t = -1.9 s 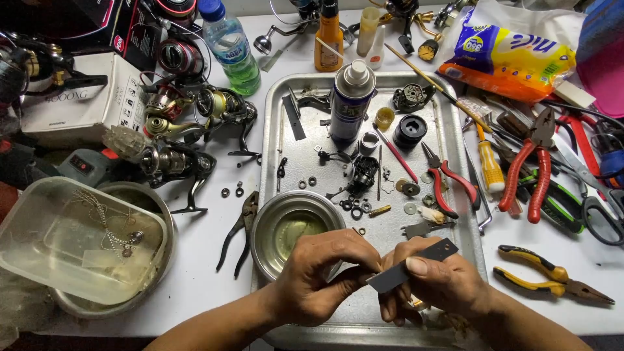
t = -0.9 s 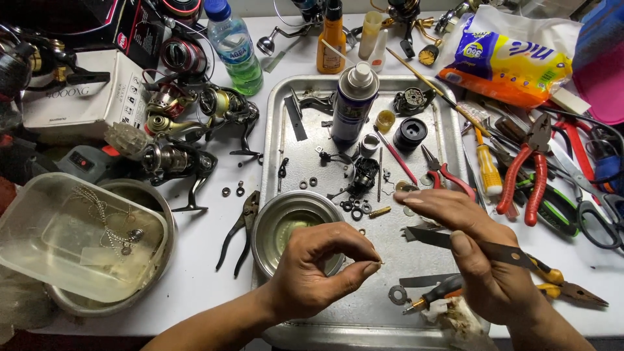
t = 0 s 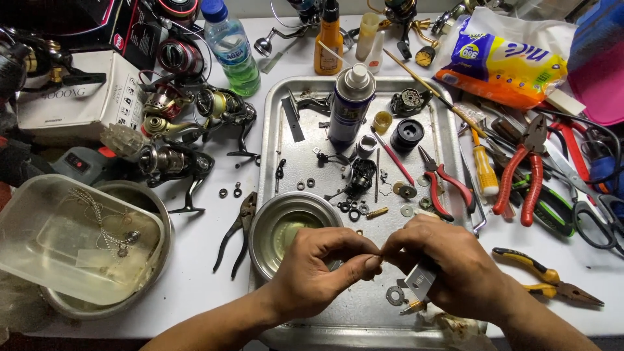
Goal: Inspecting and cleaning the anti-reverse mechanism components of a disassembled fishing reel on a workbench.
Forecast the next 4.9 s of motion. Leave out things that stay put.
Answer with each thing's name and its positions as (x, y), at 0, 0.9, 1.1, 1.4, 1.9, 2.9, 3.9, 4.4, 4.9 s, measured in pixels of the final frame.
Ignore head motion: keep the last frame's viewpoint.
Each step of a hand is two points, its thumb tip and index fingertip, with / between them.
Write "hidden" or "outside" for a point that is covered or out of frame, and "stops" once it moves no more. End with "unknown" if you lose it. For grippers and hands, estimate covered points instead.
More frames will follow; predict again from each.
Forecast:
steel utility knife blade: (421, 278) (431, 271) (428, 267) (421, 253) (413, 237) (422, 265) (412, 262) (412, 260) (417, 259)
tiny metal reel part: (380, 257) (389, 268) (387, 265) (385, 261) (381, 254) (377, 249) (374, 243) (374, 246) (380, 255)
left hand: (381, 265)/(381, 259) (390, 274)/(386, 268) (391, 280)/(386, 272) (390, 273)/(384, 268) (382, 259)/(378, 250) (372, 250)/(372, 256) (369, 254)/(374, 248) (370, 253)/(374, 249) (374, 257)/(380, 263)
right hand: (394, 258)/(387, 253) (398, 265)/(394, 264) (398, 269)/(395, 269) (390, 262)/(395, 240) (385, 256)/(396, 230) (384, 256)/(381, 243) (393, 247)/(383, 238) (392, 249)/(382, 243) (386, 261)/(385, 249)

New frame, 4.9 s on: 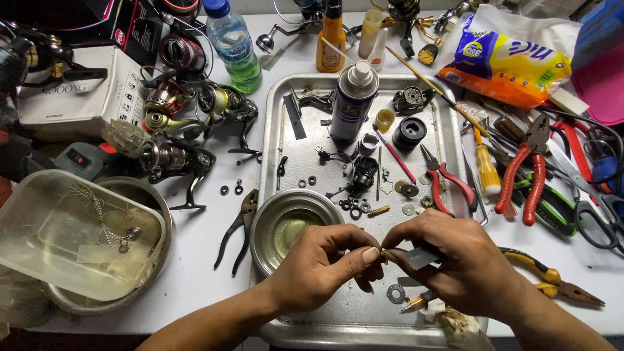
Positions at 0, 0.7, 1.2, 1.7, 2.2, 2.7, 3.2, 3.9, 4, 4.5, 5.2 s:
steel utility knife blade: (419, 257) (456, 228) (451, 240) (440, 243) (429, 263) (431, 259) (432, 269) (410, 220) (411, 218) (416, 217) (380, 228)
left hand: (377, 255)/(382, 261) (371, 248)/(378, 257) (368, 246)/(373, 253) (378, 272)/(379, 271) (369, 265)/(371, 262) (372, 272)/(374, 267) (362, 252)/(367, 255) (345, 235)/(353, 236) (347, 236)/(354, 235) (347, 235)/(354, 236) (350, 232)/(357, 240)
right hand: (388, 259)/(387, 247) (461, 218)/(411, 222) (442, 241)/(398, 221) (430, 248)/(387, 217) (410, 286)/(369, 225) (429, 272)/(374, 242) (431, 267)/(392, 244) (414, 220)/(387, 184) (414, 213)/(390, 188) (421, 212)/(407, 207) (391, 237)/(382, 221)

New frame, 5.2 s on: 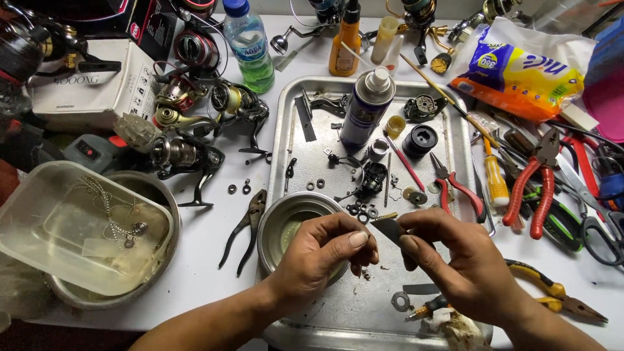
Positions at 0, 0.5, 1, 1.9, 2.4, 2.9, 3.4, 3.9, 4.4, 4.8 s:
steel utility knife blade: (394, 235) (406, 252) (392, 264) (391, 274) (391, 274) (390, 274) (391, 274) (393, 274) stops
left hand: (365, 238)/(371, 245) (366, 244)/(374, 250) (362, 244)/(371, 244) (362, 247)/(369, 246) (366, 247)/(370, 251) (365, 247)/(369, 251) (368, 252)/(374, 253) (371, 259)/(370, 258) stops
right hand: (405, 245)/(395, 227) (412, 253)/(387, 221) (396, 266)/(383, 224) (385, 261)/(379, 228) (383, 263)/(380, 230) (382, 263)/(378, 231) (384, 266)/(380, 236) (383, 268)/(381, 240) (385, 272)/(381, 242) (386, 274)/(382, 245)

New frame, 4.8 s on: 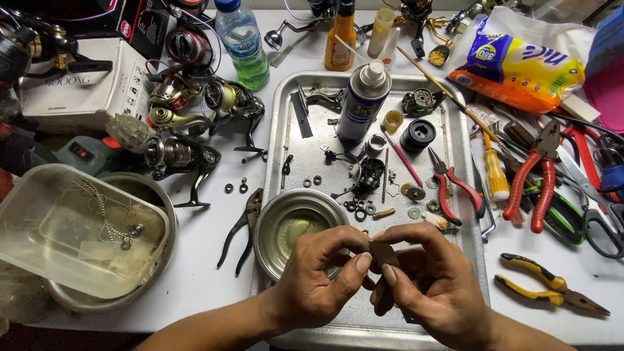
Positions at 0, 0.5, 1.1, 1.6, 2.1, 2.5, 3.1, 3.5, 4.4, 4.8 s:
steel utility knife blade: (390, 267) (389, 264) (389, 265) (388, 264) (392, 266) (394, 268) (399, 269) (404, 274) (401, 270) (400, 266)
left hand: (368, 260)/(369, 259) (372, 263)/(372, 261) (371, 264)/(379, 258) (368, 265)/(378, 259) (367, 267)/(378, 263) (366, 265)/(377, 266) (368, 268)/(378, 271) (369, 270)/(379, 276) (374, 272)/(383, 278) (372, 268)/(381, 271)
right hand: (384, 273)/(379, 243) (385, 275)/(382, 245) (387, 278)/(382, 247) (389, 281)/(383, 247) (399, 280)/(381, 251) (401, 279)/(384, 248) (407, 276)/(386, 257) (408, 272)/(388, 259) (413, 279)/(397, 262) (411, 276)/(394, 258)

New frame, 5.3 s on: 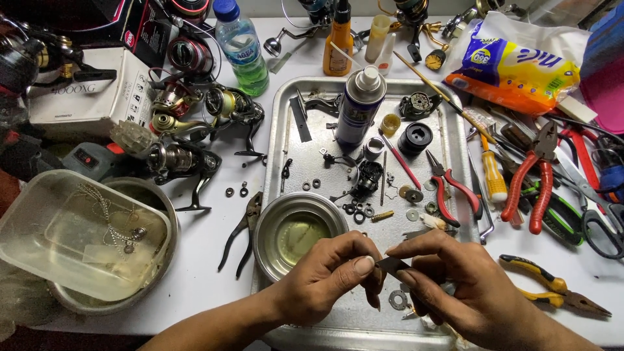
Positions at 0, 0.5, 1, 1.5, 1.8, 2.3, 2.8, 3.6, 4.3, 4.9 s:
steel utility knife blade: (396, 268) (395, 269) (395, 272) (399, 286) (399, 286) (397, 289) (395, 278) (398, 279) (394, 262) (385, 259)
left hand: (368, 264)/(378, 272) (373, 267)/(376, 277) (371, 268)/(377, 279) (369, 279)/(372, 293) (368, 281)/(373, 295) (374, 284)/(376, 297) (373, 274)/(372, 289) (377, 278)/(375, 290) (367, 259)/(371, 269) (364, 259)/(370, 264)
right hand: (406, 278)/(390, 259) (406, 281)/(390, 260) (407, 280)/(391, 263) (407, 286)/(392, 277) (406, 287)/(390, 276) (407, 289)/(393, 287) (388, 300)/(391, 261) (389, 295)/(389, 258) (402, 269)/(396, 266) (391, 269)/(388, 265)

